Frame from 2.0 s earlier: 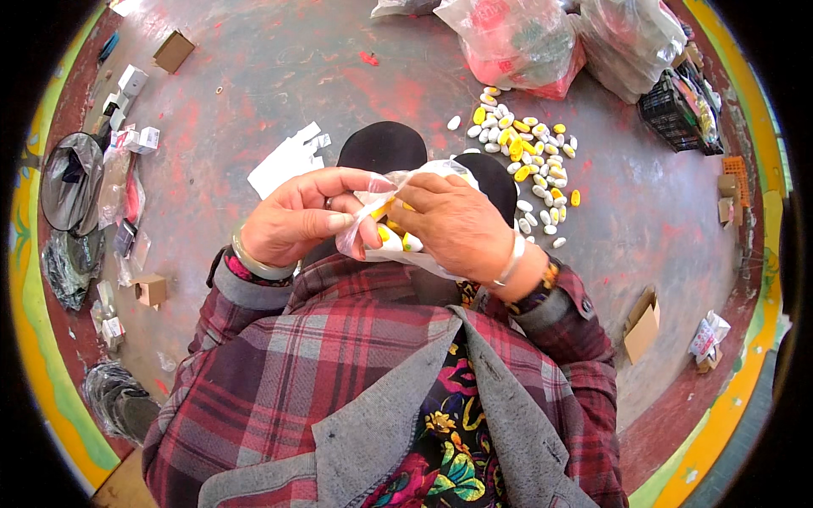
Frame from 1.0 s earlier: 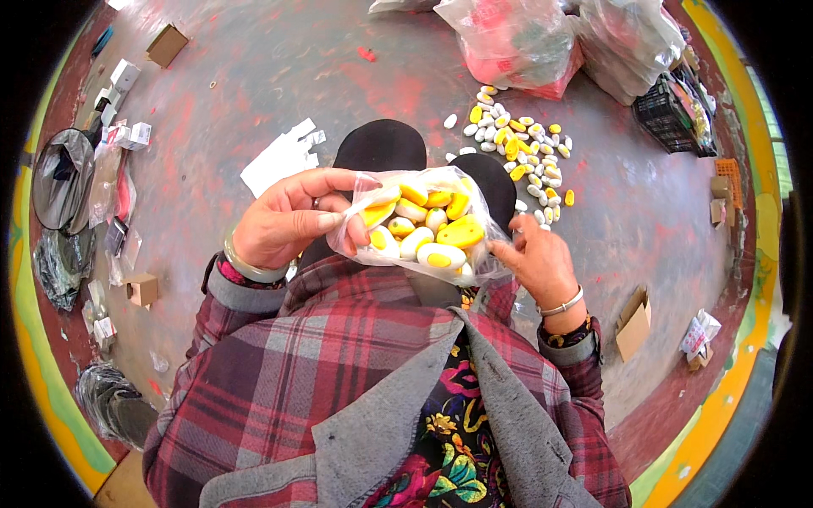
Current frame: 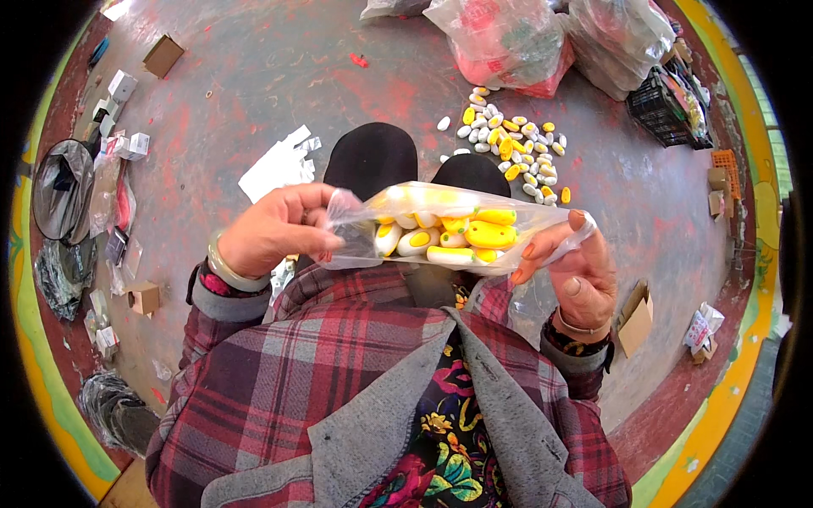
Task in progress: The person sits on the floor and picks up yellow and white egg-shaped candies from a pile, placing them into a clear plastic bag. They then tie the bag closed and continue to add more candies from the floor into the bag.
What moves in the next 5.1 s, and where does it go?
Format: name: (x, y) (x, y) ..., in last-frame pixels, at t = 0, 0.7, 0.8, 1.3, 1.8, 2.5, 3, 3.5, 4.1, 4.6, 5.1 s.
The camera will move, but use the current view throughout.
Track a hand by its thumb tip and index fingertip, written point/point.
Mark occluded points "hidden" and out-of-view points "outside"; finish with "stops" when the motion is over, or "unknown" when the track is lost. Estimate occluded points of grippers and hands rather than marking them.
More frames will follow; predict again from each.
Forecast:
clear plastic bag of yellow and white candies: (445, 229) (452, 221) (453, 222) (479, 232) (427, 218) (425, 182) (424, 153) (430, 159) (429, 154) (437, 152) (435, 153)
left hand: (335, 239)/(354, 213) (339, 208)/(379, 196) (337, 219)/(382, 201) (388, 261)/(427, 234) (362, 182)/(398, 170) (403, 122)/(417, 127) (418, 125)/(417, 130) (413, 143)/(413, 146) (408, 147)/(407, 150) (415, 152)/(416, 154) (415, 157)/(417, 159)
right hand: (567, 286)/(562, 199) (568, 275)/(546, 193) (547, 284)/(525, 195) (427, 297)/(435, 200) (464, 293)/(452, 274) (448, 282)/(436, 271) (541, 256)/(524, 240) (587, 219)/(581, 217) (538, 200)/(536, 200) (523, 182)/(529, 189) (516, 176)/(514, 168)

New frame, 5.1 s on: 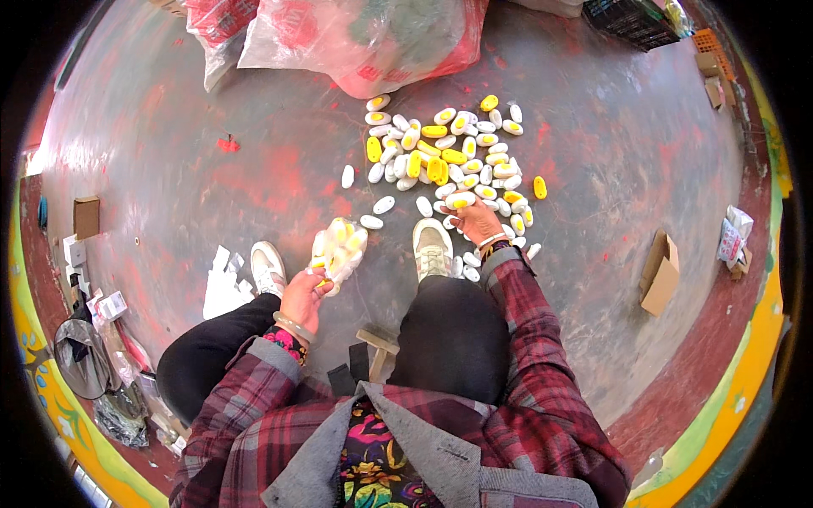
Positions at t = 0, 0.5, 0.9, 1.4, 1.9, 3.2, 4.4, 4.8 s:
clear plastic bag of yellow and white candies: (339, 250) (326, 259) (312, 269) (325, 257) (337, 251) (335, 253) (337, 251) (341, 251)
yellow and white egg-shaped candy: (460, 199) (410, 212) (313, 261) hidden hidden hidden hidden hidden
yellow egg-shaped candy: hidden hidden hidden (422, 179) (439, 161) hidden hidden hidden
left hand: (316, 276)/(322, 270) (301, 288)/(305, 279) (302, 288)/(308, 286) (304, 285)/(307, 284) (315, 283)/(321, 281) stops
right hand: (460, 209)/(455, 194) (397, 195)/(402, 209) (312, 275)/(318, 265) (367, 258)/(364, 259) (434, 168)/(452, 150) (369, 235)/(361, 231) (367, 221)/(369, 209) (380, 227)/(386, 221)

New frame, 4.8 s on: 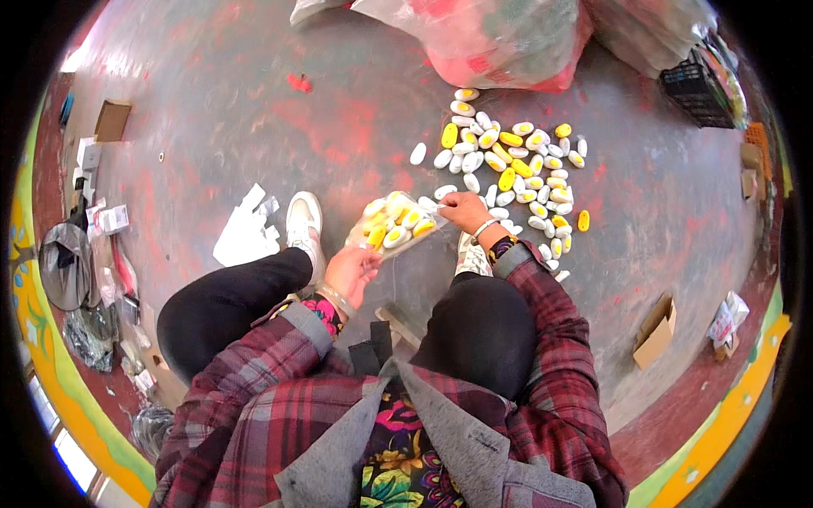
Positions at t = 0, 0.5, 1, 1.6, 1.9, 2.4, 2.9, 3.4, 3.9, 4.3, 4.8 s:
clear plastic bag of yellow and white candies: (396, 224) (397, 249) outside outside outside (371, 462) (370, 471) (353, 493) (410, 417) (436, 310) (427, 269)
left hand: (369, 251)/(371, 246) (354, 273)/(362, 266) outside outside outside (330, 458)/(337, 449) (323, 464)/(331, 461) (299, 465)/(303, 470) (343, 399)/(357, 388) (383, 279)/(394, 275) (393, 277)/(390, 269)
right hand: (438, 212)/(443, 208) (421, 253)/(413, 246) outside outside/(325, 506) (348, 507)/(345, 497) (347, 492)/(334, 490) (350, 492)/(345, 495) (363, 501)/(345, 496) (477, 427)/(463, 415) (499, 331)/(479, 319) (478, 294)/(470, 289)

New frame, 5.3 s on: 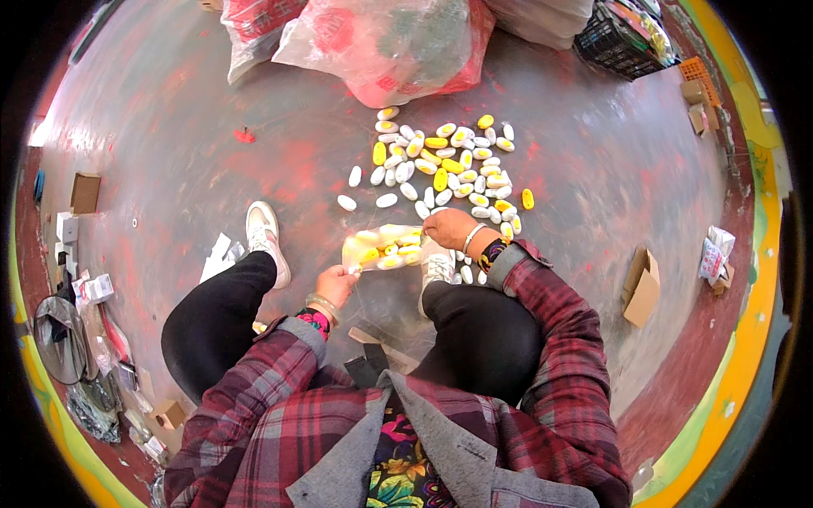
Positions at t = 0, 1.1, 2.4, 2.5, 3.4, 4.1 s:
clear plastic bag of yellow and white candies: (385, 248) (387, 229) (385, 233) (390, 232) (397, 230) (397, 231)
left hand: (358, 273)/(355, 276) (362, 266)/(367, 263) (361, 261)/(367, 254) (361, 261)/(367, 254) (365, 263)/(371, 258) (365, 263)/(371, 260)
right hand: (429, 230)/(430, 232) (428, 184)/(443, 174) (415, 215)/(401, 205) (450, 189)/(443, 181) (487, 218)/(497, 214) (505, 209)/(505, 206)

